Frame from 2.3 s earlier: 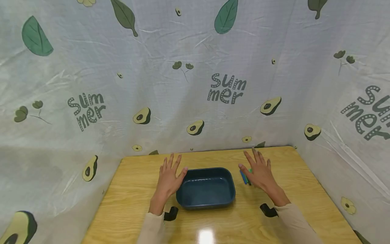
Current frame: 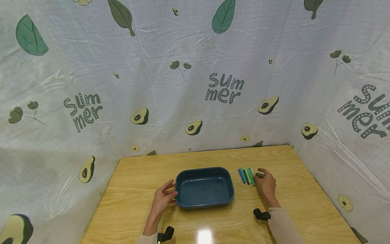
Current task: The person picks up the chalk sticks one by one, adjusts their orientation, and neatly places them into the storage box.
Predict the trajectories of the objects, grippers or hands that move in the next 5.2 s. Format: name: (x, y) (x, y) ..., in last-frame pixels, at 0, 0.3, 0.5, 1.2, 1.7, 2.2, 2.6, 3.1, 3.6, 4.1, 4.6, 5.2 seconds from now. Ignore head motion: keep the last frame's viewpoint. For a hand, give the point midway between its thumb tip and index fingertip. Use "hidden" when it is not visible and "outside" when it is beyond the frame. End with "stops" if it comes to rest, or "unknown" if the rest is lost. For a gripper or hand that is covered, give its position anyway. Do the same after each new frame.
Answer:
pale yellow-green chalk stick: (253, 173) (253, 173) (253, 173) (253, 172) (252, 172) (253, 172) (253, 172) (256, 171) (255, 168) (253, 171) (249, 170) (241, 169)
right hand: (254, 172) (253, 172) (252, 173) (253, 173) (253, 172) (254, 173) (254, 173) (258, 173) (255, 168) (251, 170) (247, 169) (240, 167)

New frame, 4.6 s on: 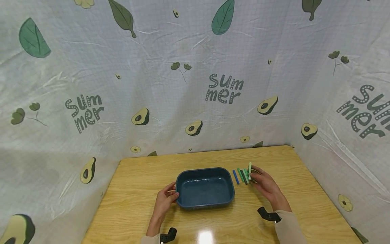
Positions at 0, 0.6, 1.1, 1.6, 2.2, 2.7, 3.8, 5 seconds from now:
pale yellow-green chalk stick: (250, 171) (241, 170) (230, 169) (220, 172) (208, 178) (200, 183) (193, 190) (182, 194)
right hand: (248, 169) (240, 167) (229, 166) (219, 167) (207, 174) (198, 180) (191, 188) (209, 175)

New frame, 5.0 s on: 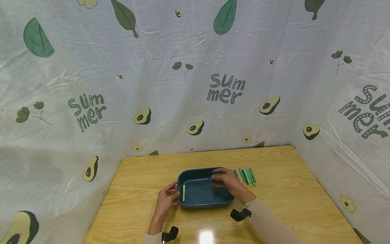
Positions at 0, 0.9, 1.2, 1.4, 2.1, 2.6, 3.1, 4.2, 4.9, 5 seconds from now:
right hand: (210, 174) (238, 165) (246, 166) (248, 167) (253, 171) (253, 173) (252, 174) (254, 173) (257, 169) (256, 169)

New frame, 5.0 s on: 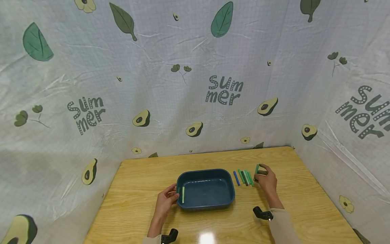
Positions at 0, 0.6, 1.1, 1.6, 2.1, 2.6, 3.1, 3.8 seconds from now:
gray-green chalk stick: (257, 171) (252, 170) (247, 167) (236, 167) (223, 172) (214, 177) (205, 180) (197, 187)
right hand: (255, 169) (251, 167) (247, 163) (236, 163) (223, 168) (213, 172) (204, 177) (195, 184)

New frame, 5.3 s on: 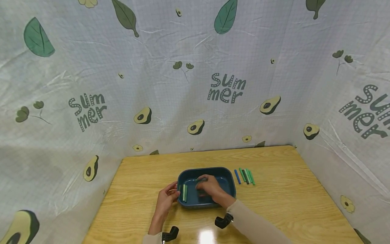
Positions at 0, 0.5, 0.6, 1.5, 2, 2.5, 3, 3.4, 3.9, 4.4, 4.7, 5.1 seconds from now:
right hand: (194, 183) (204, 176) (206, 174) (233, 167) (247, 168) (253, 172) (253, 174) stops

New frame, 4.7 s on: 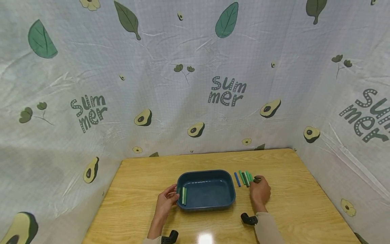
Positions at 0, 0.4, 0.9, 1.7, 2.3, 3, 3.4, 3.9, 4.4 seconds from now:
bright green chalk stick: (252, 178) (252, 178) (254, 178) (248, 176) (241, 174) (228, 174) (218, 176) (208, 181) (200, 187)
right hand: (252, 179) (253, 179) (254, 178) (248, 172) (240, 170) (227, 169) (217, 171) (207, 177) (199, 183)

